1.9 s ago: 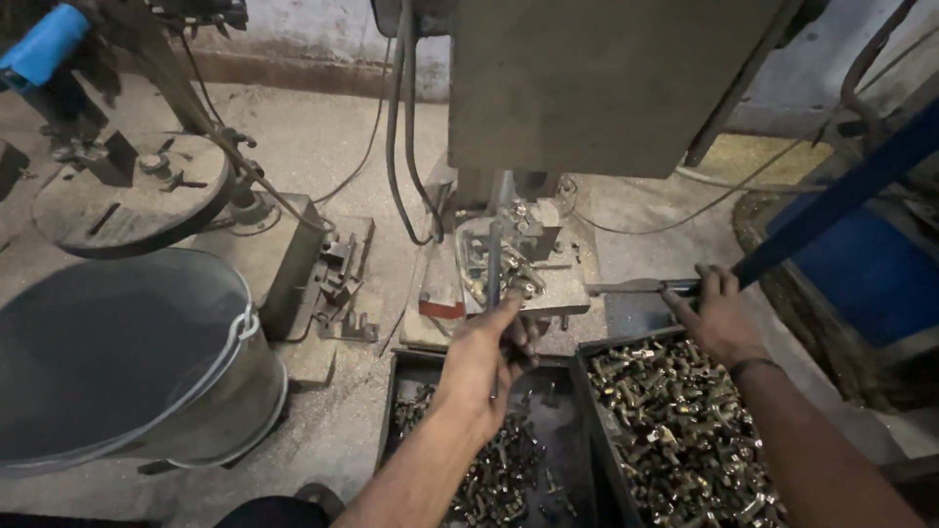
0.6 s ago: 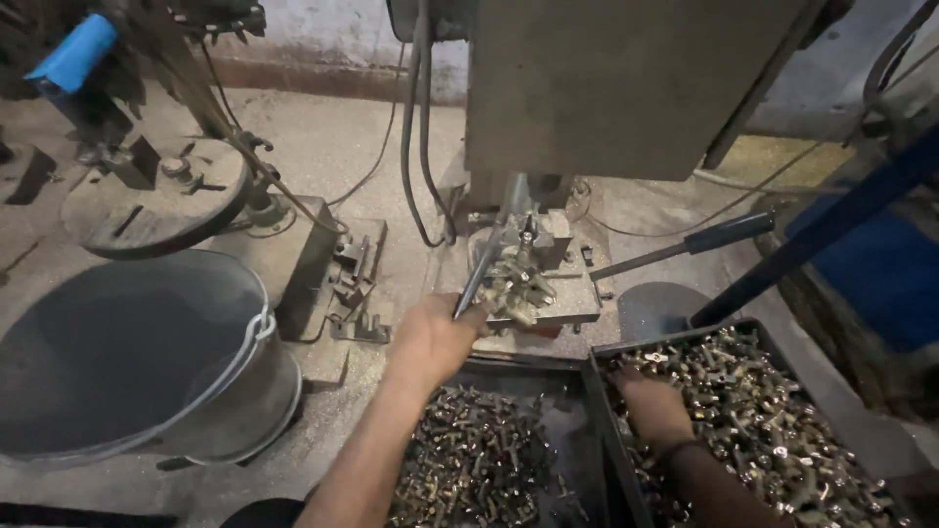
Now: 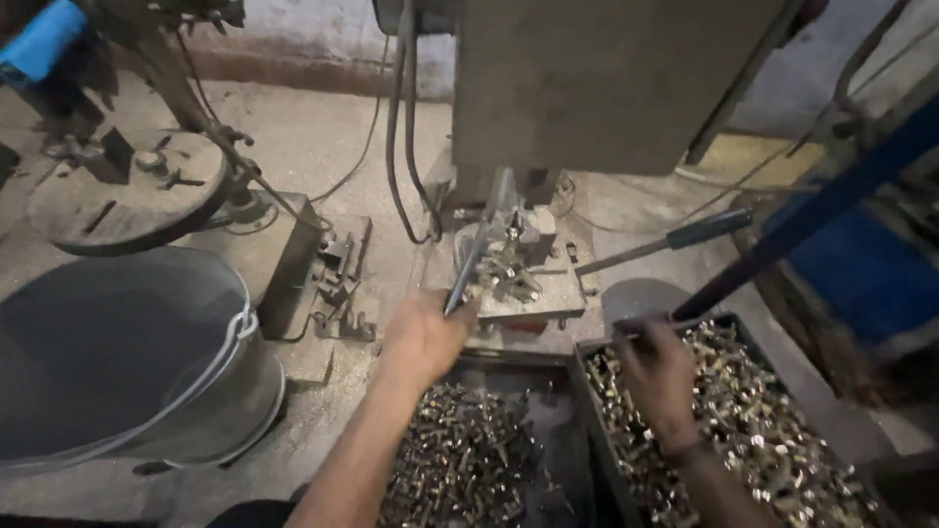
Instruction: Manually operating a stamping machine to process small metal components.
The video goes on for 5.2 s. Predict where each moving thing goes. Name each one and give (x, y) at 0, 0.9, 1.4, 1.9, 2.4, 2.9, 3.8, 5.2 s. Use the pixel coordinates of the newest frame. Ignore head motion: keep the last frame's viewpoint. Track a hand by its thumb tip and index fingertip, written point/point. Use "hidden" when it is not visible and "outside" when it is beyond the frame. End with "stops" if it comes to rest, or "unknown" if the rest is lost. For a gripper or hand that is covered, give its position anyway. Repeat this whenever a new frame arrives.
steel clamp lever rod: (462, 282) (463, 285) (461, 287) (467, 289) (467, 285) (500, 306) (499, 300) (467, 275)
machine lever with dark grip: (668, 242) (668, 242) (668, 242) (668, 242) (668, 242) (668, 242) (666, 291) (671, 252)
small brass fitting: hidden hidden hidden (637, 387) (529, 272) (529, 233) (529, 233) hidden
left hand: (477, 309)/(461, 321) (472, 311)/(455, 310) (471, 311)/(457, 310) (475, 314)/(463, 318) (477, 311)/(466, 311) (528, 340)/(514, 353) (520, 296)/(525, 322) (474, 297)/(458, 263)
right hand: (614, 346)/(616, 334) (527, 422)/(521, 398) (627, 438)/(623, 429) (627, 404)/(626, 390) (531, 278)/(533, 266) (539, 264)/(548, 262) (673, 293)/(705, 277) (604, 314)/(605, 302)

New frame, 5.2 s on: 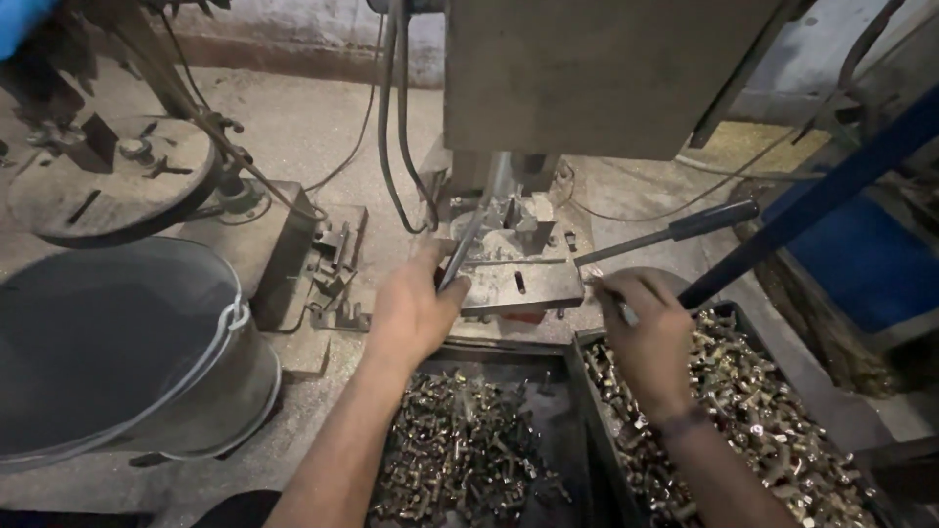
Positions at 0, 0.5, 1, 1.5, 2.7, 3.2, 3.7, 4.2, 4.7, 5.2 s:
steel clamp lever rod: (456, 260) (477, 277) (496, 284) (495, 279) (444, 240) (497, 283) (457, 266) (436, 228) (497, 286) (496, 290)
machine lever with dark grip: (669, 233) (669, 233) (676, 258) (669, 274) (677, 229) (677, 229) (677, 229) (677, 229) (677, 229) (678, 255)
small brass fitting: (607, 290) (514, 210) (530, 212) (530, 212) hidden hidden hidden hidden hidden hidden
small brass fitting: hidden hidden hidden hidden hidden hidden (651, 343) (596, 301) (530, 207) (527, 212)
left hand: (463, 282)/(446, 247) (507, 300)/(481, 268) (522, 289)/(511, 267) (519, 288)/(483, 237) (457, 263)/(450, 212) (523, 301)/(511, 281) (471, 299)/(451, 293) (416, 253)/(418, 240) (509, 294)/(495, 297) (515, 278)/(520, 303)
right hand: (599, 298)/(599, 285) (519, 231)/(520, 218) (658, 266)/(701, 219) (669, 297)/(686, 259) (686, 363)/(690, 354) (651, 346)/(646, 337) (658, 345)/(659, 335) (597, 305)/(600, 290) (533, 235)/(537, 227) (678, 275)/(730, 205)

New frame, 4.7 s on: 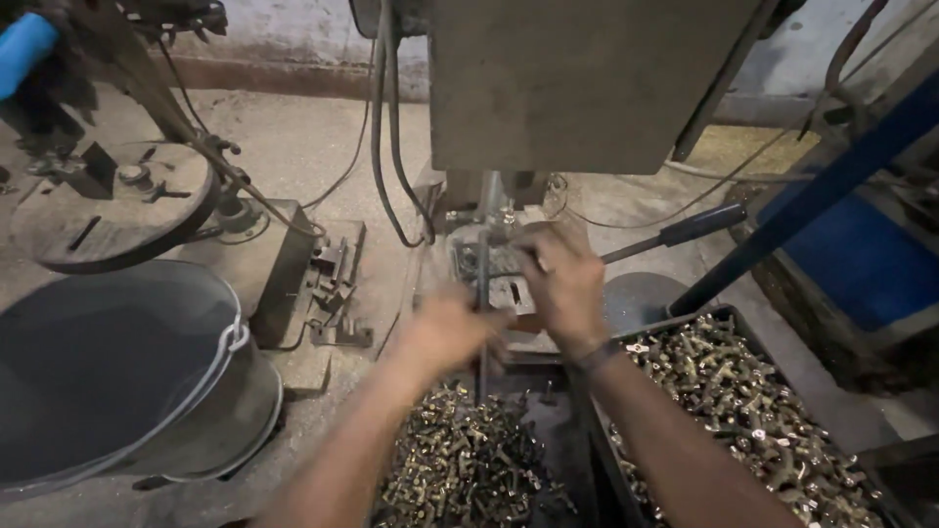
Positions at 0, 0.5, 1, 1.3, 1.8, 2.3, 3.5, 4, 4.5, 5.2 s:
steel clamp lever rod: (483, 299) (481, 303) (479, 302) (478, 296) (419, 257) (420, 255) (483, 304) (472, 296) (423, 265) (416, 264)
machine lever with dark grip: (660, 239) (655, 265) (650, 283) (653, 270) (652, 246) (652, 246) (654, 287) (653, 247) stops
small brass fitting: hidden hidden hidden hidden hidden (527, 281) (509, 229) (509, 229) (509, 229) hidden
left hand: (494, 307)/(481, 310) (499, 291)/(504, 315) (501, 289)/(500, 307) (502, 291)/(505, 305) (425, 289)/(397, 253) (427, 276)/(408, 259) (505, 293)/(507, 312) (496, 301)/(499, 316) (431, 287)/(408, 261) (424, 282)/(413, 264)
right hand: (515, 249)/(518, 242) (659, 284)/(704, 215) (674, 316)/(688, 262) (690, 292)/(724, 257) (609, 429)/(606, 419) (532, 294)/(537, 280) (673, 278)/(689, 265) (654, 319)/(653, 319) (602, 392)/(589, 370) (591, 400)/(583, 382)

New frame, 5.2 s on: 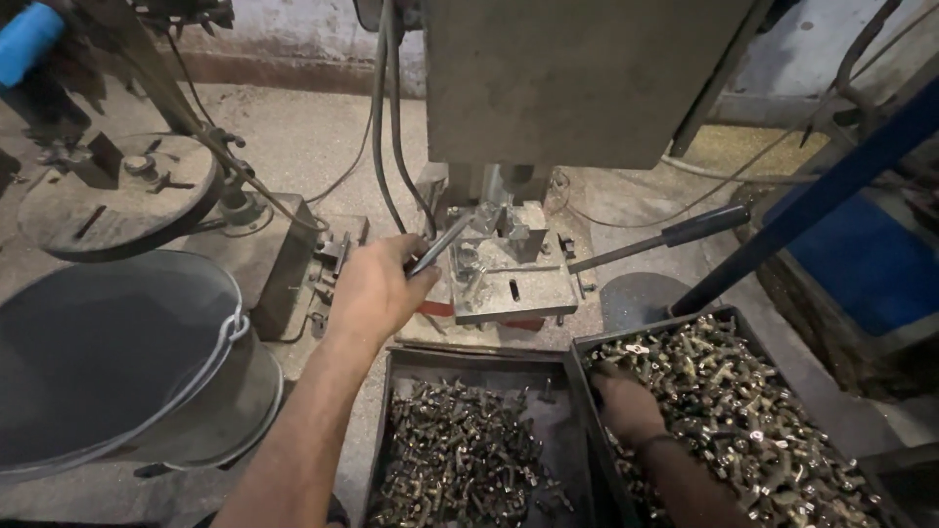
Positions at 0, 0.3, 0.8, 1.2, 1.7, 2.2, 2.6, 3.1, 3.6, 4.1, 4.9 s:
steel clamp lever rod: (428, 257) (435, 259) (436, 257) (439, 258) (439, 257) (494, 296) (496, 290) (493, 293) (462, 279) (450, 267) (494, 300)
machine lever with dark grip: (662, 239) (662, 239) (662, 239) (662, 239) (662, 239) (671, 239) (672, 271) (672, 250) (672, 250) (672, 250) (664, 243)
small brass fitting: hidden hidden (640, 391) (644, 327) (507, 221) (525, 287) stops
small brass fitting: hidden hidden hidden hidden hidden hidden hidden hidden hidden (617, 356) (521, 225)
left hand: (436, 274)/(426, 256) (442, 274)/(430, 256) (445, 273)/(431, 250) (444, 275)/(429, 246) (447, 278)/(431, 254) (515, 285)/(521, 301) (519, 279)/(519, 301) (518, 285)/(523, 302) (476, 297)/(464, 311) (460, 286)/(440, 284) (518, 294)/(525, 310)
right hand: (603, 398)/(595, 379) (606, 408)/(606, 400) (623, 402)/(637, 385) (659, 331)/(654, 321) (512, 247)/(506, 244) (676, 245)/(713, 201) (669, 318)/(713, 246) (700, 315)/(709, 298) (623, 427)/(626, 428) (618, 365)/(623, 357) (659, 225)/(695, 188)

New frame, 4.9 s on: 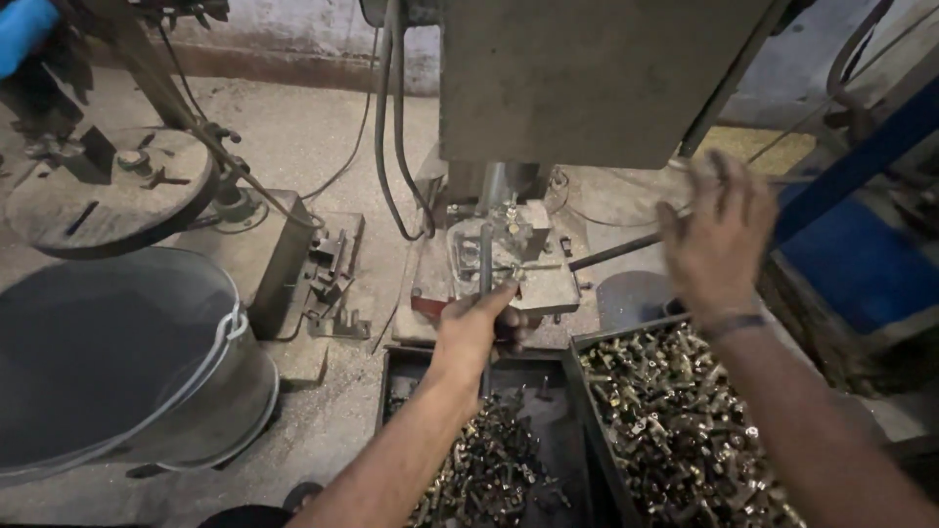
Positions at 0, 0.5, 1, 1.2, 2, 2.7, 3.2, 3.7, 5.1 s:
steel clamp lever rod: (486, 296) (484, 292) (481, 290) (484, 295) (439, 263) (485, 297) (486, 296) (489, 294) (447, 264)
machine lever with dark grip: (659, 239) (663, 279) (673, 254) (673, 254) (673, 254) (673, 254) (666, 263) (660, 278) (664, 237)
small brass fitting: hidden hidden hidden hidden (619, 349) (513, 221) stops
left hand: (510, 290)/(517, 306) (508, 280)/(508, 307) (507, 283)/(508, 307) (509, 289)/(512, 313) (449, 284)/(437, 289) (511, 323)/(496, 338) (509, 286)/(516, 301) (512, 287)/(519, 303) (454, 289)/(437, 298)
right hand: (649, 221)/(685, 185) (663, 331)/(698, 250) (633, 396)/(638, 382) (631, 408)/(616, 393) (616, 356)/(624, 351) (512, 241)/(523, 228) (663, 300)/(712, 224) (676, 327)/(712, 279) (555, 293)/(556, 279)

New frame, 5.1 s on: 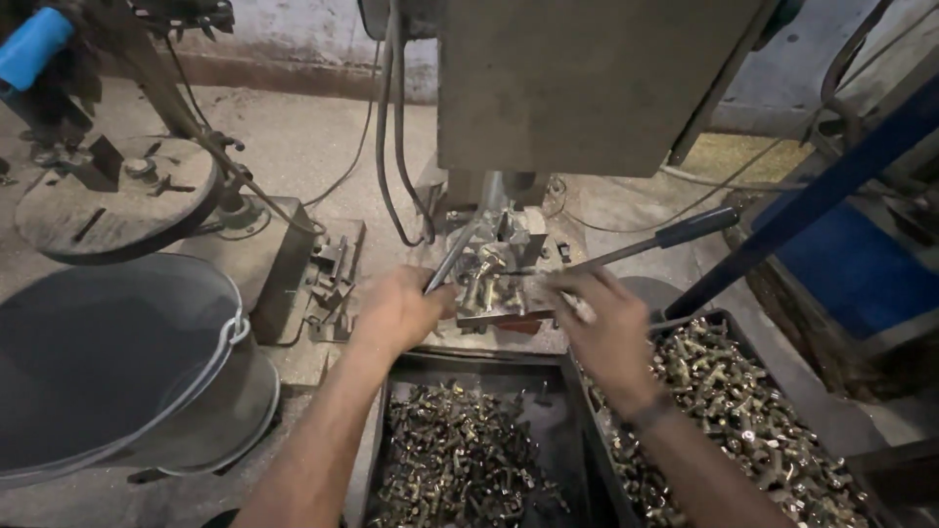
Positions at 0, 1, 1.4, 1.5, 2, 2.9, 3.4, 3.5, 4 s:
steel clamp lever rod: (446, 268) (486, 300) (482, 298) (485, 302) (455, 284) (443, 272) (448, 269) (449, 272) (484, 303)
machine lever with dark grip: (656, 241) (664, 278) (660, 270) (660, 270) (660, 270) (660, 270) (660, 270) (660, 270) (658, 247)
small brass fitting: (565, 298) (512, 229) (512, 229) (512, 229) (512, 229) hidden hidden hidden hidden
small brass fitting: hidden hidden hidden hidden hidden (485, 265) (519, 236) (510, 224) (510, 231)
left hand: (453, 293)/(436, 301) (509, 294)/(511, 320) (508, 294)/(512, 317) (507, 294)/(513, 316) (469, 301)/(454, 321) (452, 297)/(432, 294) (458, 297)/(439, 298) (462, 298)/(442, 307) (508, 296)/(510, 331)
right hand: (551, 295)/(552, 281) (659, 323)/(699, 246) (650, 359)/(680, 309) (640, 398)/(650, 363) (615, 432)/(617, 427) (478, 321)/(493, 267) (507, 282)/(508, 274) (504, 256)/(510, 247) (657, 252)/(693, 206)

